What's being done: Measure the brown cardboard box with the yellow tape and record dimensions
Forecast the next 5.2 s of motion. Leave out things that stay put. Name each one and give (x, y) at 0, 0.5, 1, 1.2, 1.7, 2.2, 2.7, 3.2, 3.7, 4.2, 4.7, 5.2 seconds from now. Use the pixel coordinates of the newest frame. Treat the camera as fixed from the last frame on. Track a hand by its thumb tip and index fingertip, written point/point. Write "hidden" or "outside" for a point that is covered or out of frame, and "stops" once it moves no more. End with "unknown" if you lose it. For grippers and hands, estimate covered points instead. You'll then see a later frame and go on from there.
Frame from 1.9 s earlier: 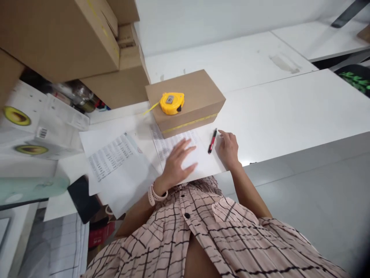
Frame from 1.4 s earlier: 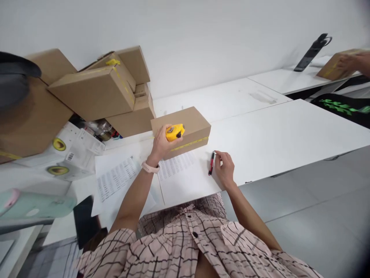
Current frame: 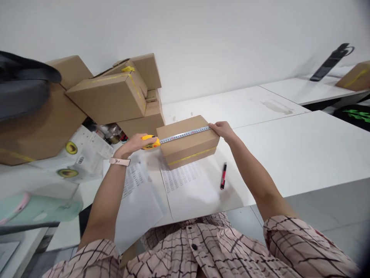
yellow tape measure: (151, 143) (151, 149) (151, 150) (151, 149) (188, 180) (192, 171) (199, 172) (156, 179) (138, 159) (166, 181) (190, 195) (193, 197)
brown cardboard box with yellow tape stripe: (187, 141) (187, 141) (187, 141) (187, 141) (187, 141) (187, 141) (187, 141) (187, 141) (175, 143) (170, 145) stops
left hand: (158, 139)/(153, 144) (156, 145)/(159, 144) (156, 146)/(160, 146) (157, 149)/(160, 143) (189, 169)/(190, 171) (192, 156)/(193, 163) (200, 157)/(199, 163) (161, 175)/(153, 168) (138, 153)/(134, 150) (170, 174)/(162, 166) (196, 189)/(189, 184) (200, 191)/(192, 186)
right hand: (208, 125)/(214, 131) (206, 124)/(212, 129) (205, 123)/(210, 129) (207, 122)/(212, 127) (187, 108)/(187, 118) (188, 121)/(186, 118) (188, 123)/(180, 122) (220, 115)/(214, 115) (195, 123)/(199, 121) (186, 118)/(181, 117) (184, 123)/(173, 119) (182, 124)/(173, 120)

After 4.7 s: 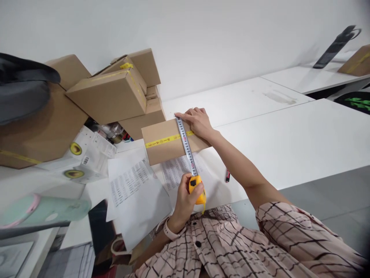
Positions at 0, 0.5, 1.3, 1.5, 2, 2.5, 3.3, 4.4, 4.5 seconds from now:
yellow tape measure: (197, 189) (199, 191) (154, 184) (150, 178) (157, 193) (184, 199) (159, 139) (158, 143) (158, 143)
brown cardboard box with yellow tape stripe: (175, 140) (174, 140) (180, 148) (174, 138) (175, 143) stops
red and black pen: (228, 175) (228, 175) (228, 175) (228, 175) (228, 175) (228, 175) (225, 169) (210, 168) (209, 167)
left hand: (203, 183)/(195, 179) (207, 185)/(199, 180) (153, 180)/(149, 172) (153, 178)/(145, 170) (168, 196)/(160, 179) (192, 211)/(181, 175) (173, 152)/(169, 142) (211, 199)/(206, 182) (211, 198)/(206, 182)
right hand: (187, 118)/(175, 114) (185, 119)/(175, 115) (198, 132)/(202, 121) (197, 140)/(203, 127) (214, 140)/(209, 130) (214, 164)/(208, 171) (225, 161)/(223, 160) (199, 168)/(206, 173) (200, 168)/(207, 173)

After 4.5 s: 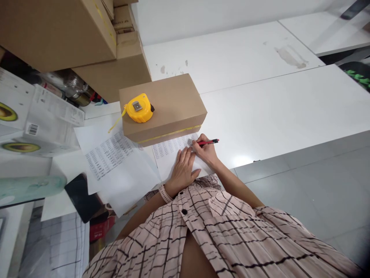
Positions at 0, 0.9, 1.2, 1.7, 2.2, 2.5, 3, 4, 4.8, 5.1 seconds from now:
yellow tape measure: (139, 108) (139, 108) (139, 108) (139, 108) (139, 108) (139, 108) (139, 108) (139, 108) (139, 108) (152, 108)
red and black pen: (206, 142) (206, 142) (206, 141) (208, 142) (207, 141) (208, 141) (208, 141) (218, 141) (222, 143) (222, 143)
right hand: (191, 141)/(199, 145) (192, 141)/(198, 145) (193, 140)/(199, 145) (193, 140)/(200, 145) (193, 141)/(199, 145) (194, 140)/(200, 144) (194, 140)/(200, 144) (211, 135)/(211, 135) (231, 135)/(226, 129) (228, 114)/(226, 99)

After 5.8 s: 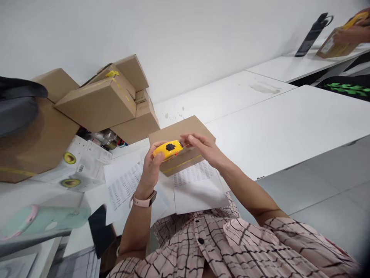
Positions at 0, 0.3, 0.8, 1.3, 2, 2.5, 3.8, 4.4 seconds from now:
yellow tape measure: (168, 149) (163, 151) (134, 157) (142, 152) (177, 179) (202, 170) (139, 159) (186, 177)
brown cardboard box with yellow tape stripe: (183, 144) (183, 144) (183, 144) (183, 144) (183, 144) (183, 144) (173, 141) (169, 137)
left hand: (163, 152)/(166, 145) (155, 150)/(160, 144) (129, 152)/(132, 152) (137, 147)/(140, 149) (177, 184)/(176, 162) (195, 161)/(198, 159) (140, 156)/(136, 149) (191, 181)/(186, 168)
right hand: (189, 137)/(181, 139) (172, 146)/(174, 146) (199, 116)/(206, 117) (198, 125)/(201, 127) (191, 104)/(194, 110) (173, 119)/(175, 125) (188, 124)/(192, 119) (175, 114)/(175, 121)

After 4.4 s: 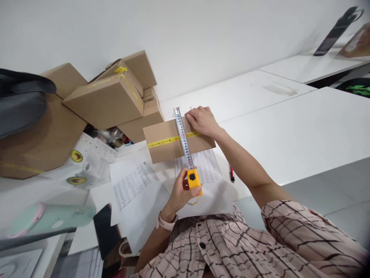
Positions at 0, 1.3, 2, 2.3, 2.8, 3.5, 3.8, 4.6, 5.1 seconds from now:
yellow tape measure: (194, 181) (200, 182) (163, 182) (160, 168) (189, 212) (175, 141) (176, 140) (177, 144) (175, 144)
brown cardboard box with yellow tape stripe: (179, 138) (176, 138) (187, 148) (192, 142) (196, 142) stops
red and black pen: (232, 173) (232, 173) (232, 173) (232, 173) (232, 173) (232, 163) (237, 161) (238, 160) (233, 178)
left hand: (202, 188)/(195, 172) (207, 188)/(200, 172) (167, 183)/(160, 172) (167, 170)/(160, 160) (192, 227)/(195, 197) (182, 150)/(179, 134) (185, 156)/(179, 134) (189, 162)/(182, 137) (186, 163)/(181, 137)
right hand: (187, 114)/(185, 121) (179, 112)/(184, 116) (212, 142)/(212, 135) (216, 144)/(215, 137) (241, 145)/(229, 140) (228, 165)/(233, 158) (236, 163)/(232, 158) (233, 154)/(233, 152) (219, 183)/(228, 174)

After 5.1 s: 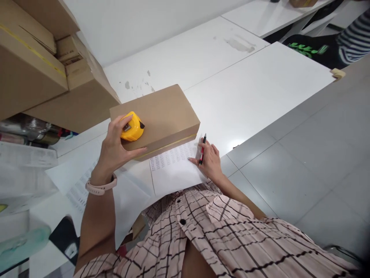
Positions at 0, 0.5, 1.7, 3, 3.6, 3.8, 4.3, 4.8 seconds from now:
red and black pen: (202, 150) (206, 142) (212, 138) stops
printed paper record sheet: (176, 167) (183, 165) (183, 160) stops
left hand: (150, 149)/(134, 118) (155, 146)/(138, 118) (200, 169)/(201, 155) stops
right hand: (190, 158)/(198, 146) (194, 150)/(200, 138) (196, 143)/(201, 144) stops

